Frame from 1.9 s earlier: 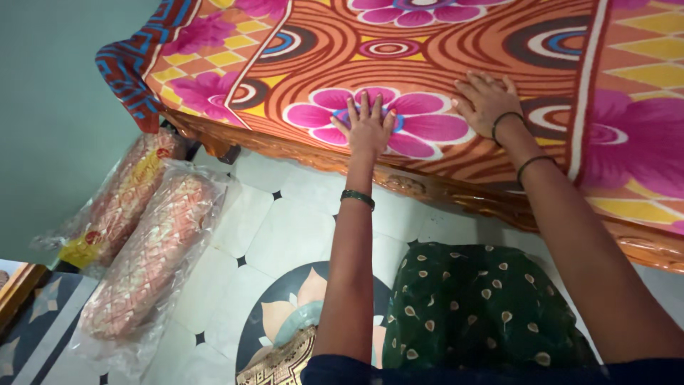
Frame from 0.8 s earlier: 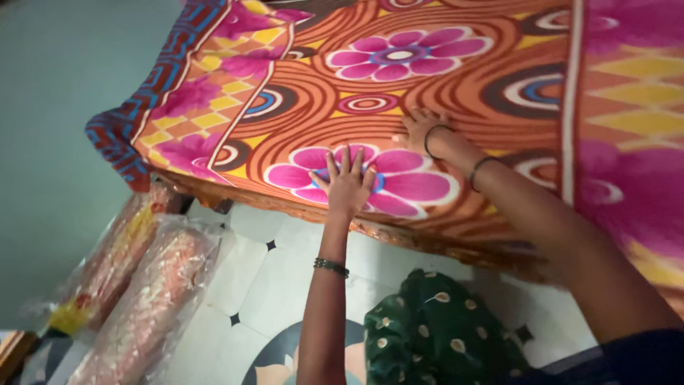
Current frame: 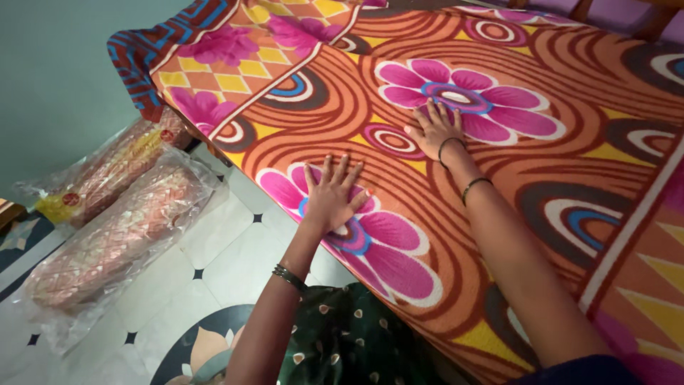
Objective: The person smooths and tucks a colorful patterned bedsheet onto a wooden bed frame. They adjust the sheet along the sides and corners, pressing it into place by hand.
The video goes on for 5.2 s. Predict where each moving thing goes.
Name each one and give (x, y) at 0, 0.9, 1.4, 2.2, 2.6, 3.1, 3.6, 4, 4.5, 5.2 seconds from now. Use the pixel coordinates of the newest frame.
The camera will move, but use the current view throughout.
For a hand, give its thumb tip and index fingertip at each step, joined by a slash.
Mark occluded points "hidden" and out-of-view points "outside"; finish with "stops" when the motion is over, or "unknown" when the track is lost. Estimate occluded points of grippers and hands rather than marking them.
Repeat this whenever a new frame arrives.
colorful floral patterned bedsheet: (449, 150) (426, 145) (426, 149) (431, 154) (433, 149) (430, 149) (427, 151) (422, 151) (423, 160) (425, 147)
left hand: (370, 195)/(361, 161) (387, 89)/(390, 67) (404, 26)/(408, 6) outside outside outside outside outside/(440, 2) outside (444, 12)/outside
right hand: (408, 129)/(417, 107) (440, 47)/(455, 30) (451, 35)/(453, 33) (499, 25)/(503, 19) outside (501, 4)/(509, 11) outside/(501, 8) (459, 1)/(469, 7) (467, 18)/(480, 15) outside

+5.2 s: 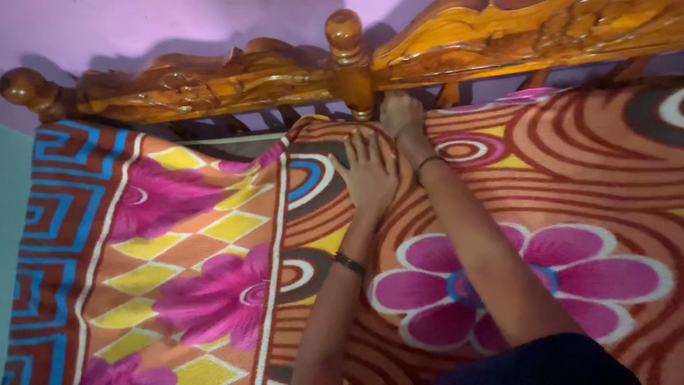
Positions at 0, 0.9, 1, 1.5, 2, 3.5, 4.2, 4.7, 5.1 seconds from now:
colorful floral patterned bedsheet: (401, 251) (421, 255) (427, 255) (426, 251) (428, 249) (402, 260) (422, 273) (400, 342) outside
left hand: (392, 159)/(369, 134) (389, 157)/(368, 134) (389, 156)/(368, 133) (390, 159)/(369, 136) (385, 158)/(365, 136) (390, 161)/(368, 138) (391, 155)/(367, 133) (341, 259)/(327, 230) (291, 356)/(269, 323)
right hand: (382, 103)/(387, 95) (523, 104)/(521, 110) (516, 98)/(522, 93) (545, 87)/(553, 94) (640, 74)/(645, 71) (457, 109)/(469, 111) (431, 190)/(438, 156) (469, 227)/(479, 193) (467, 348)/(474, 300)

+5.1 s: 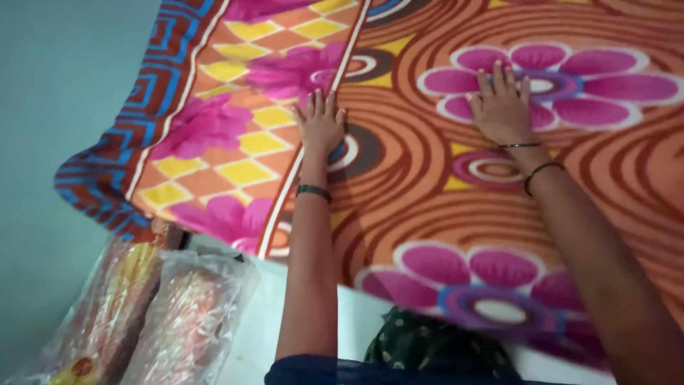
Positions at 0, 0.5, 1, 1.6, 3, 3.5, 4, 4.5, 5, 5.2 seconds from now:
colorful floral patterned bedsheet: (401, 139) (426, 156) (431, 193) (426, 229) (448, 238) (447, 235) (448, 225) (436, 223) (440, 222) (444, 222)
left hand: (342, 111)/(329, 92) (341, 176)/(321, 156) (415, 217)/(395, 189) (435, 283)/(453, 276) (445, 311)/(451, 298) (442, 310)/(450, 291) (456, 298)/(454, 273) (463, 312)/(456, 279) (464, 306)/(461, 279) (464, 303)/(461, 278)
right hand: (470, 95)/(483, 71) (398, 215)/(392, 182) (484, 214)/(482, 178) (487, 218)/(486, 186) (533, 334)/(522, 321) (535, 341)/(527, 322) (519, 325)/(522, 301) (508, 337)/(516, 311) (483, 324)/(494, 299) (489, 323)/(490, 304)

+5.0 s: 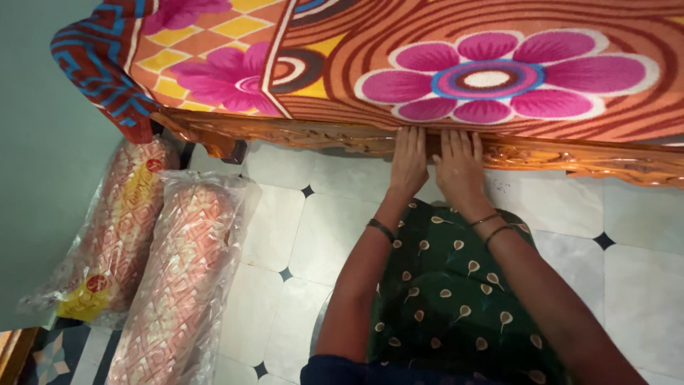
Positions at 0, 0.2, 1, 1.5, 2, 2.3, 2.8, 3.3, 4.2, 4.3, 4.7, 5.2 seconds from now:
colorful floral patterned bedsheet: (401, 62) (403, 60) (396, 50) (392, 59) (394, 56) (392, 53) (397, 58) (396, 44) (409, 44) (409, 48) (408, 47) (413, 41)
left hand: (422, 157)/(420, 127) (422, 153)/(420, 126) (409, 161)/(420, 126) (383, 145)/(389, 125) (393, 147)/(391, 119) (371, 146)/(378, 123) (373, 143)/(373, 119) (419, 106)/(430, 81) (443, 109)/(443, 72) (443, 111)/(440, 73) (449, 119)/(438, 71) (447, 115)/(442, 70)
right hand: (436, 158)/(446, 132) (441, 155)/(442, 136) (439, 141)/(431, 126) (441, 140)/(430, 125) (439, 141)/(431, 129) (440, 145)/(432, 129) (442, 151)/(435, 133) (496, 130)/(495, 112) (471, 149)/(473, 130) (491, 148)/(494, 132) (492, 140)/(505, 118) (507, 145)/(510, 127)

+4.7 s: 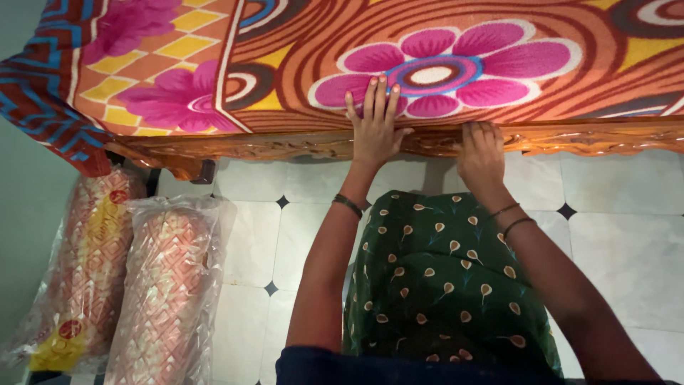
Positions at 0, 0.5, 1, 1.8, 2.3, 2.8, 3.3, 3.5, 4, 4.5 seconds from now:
colorful floral patterned bedsheet: (363, 64) (367, 58) (378, 54) (385, 47) (381, 49) (380, 42) (396, 37) (388, 29) (338, 29) (295, 18)
left hand: (414, 129)/(395, 85) (411, 125)/(399, 84) (414, 124)/(403, 87) (411, 121)/(399, 81) (400, 120)/(397, 83) (362, 110)/(377, 80) (423, 88)/(411, 50) (433, 93)/(427, 48) (419, 93)/(413, 54) (235, 101)/(208, 76)
right hand: (457, 144)/(466, 121) (471, 147)/(472, 130) (528, 135)/(520, 123) (516, 138)/(514, 127) (496, 128)/(503, 108) (474, 111)/(488, 52) (486, 98)/(505, 50) (568, 66)/(588, 28) (385, 30)/outside (398, 41)/(406, 15)

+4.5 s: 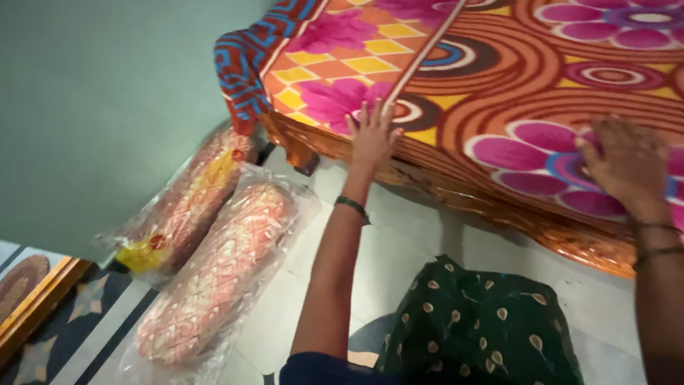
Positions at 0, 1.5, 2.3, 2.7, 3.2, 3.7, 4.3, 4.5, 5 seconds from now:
colorful floral patterned bedsheet: (492, 91) (458, 32) (403, 36) (397, 39) (406, 34) (424, 47) (427, 32) stops
left hand: (400, 130)/(391, 102) (388, 73)/(374, 51) (350, 16)/outside (344, 20)/(339, 18) (370, 10)/outside (368, 0)/outside outside outside outside
right hand: (579, 146)/(597, 128) (426, 39)/(421, 22) (394, 4)/outside outside outside outside outside outside outside

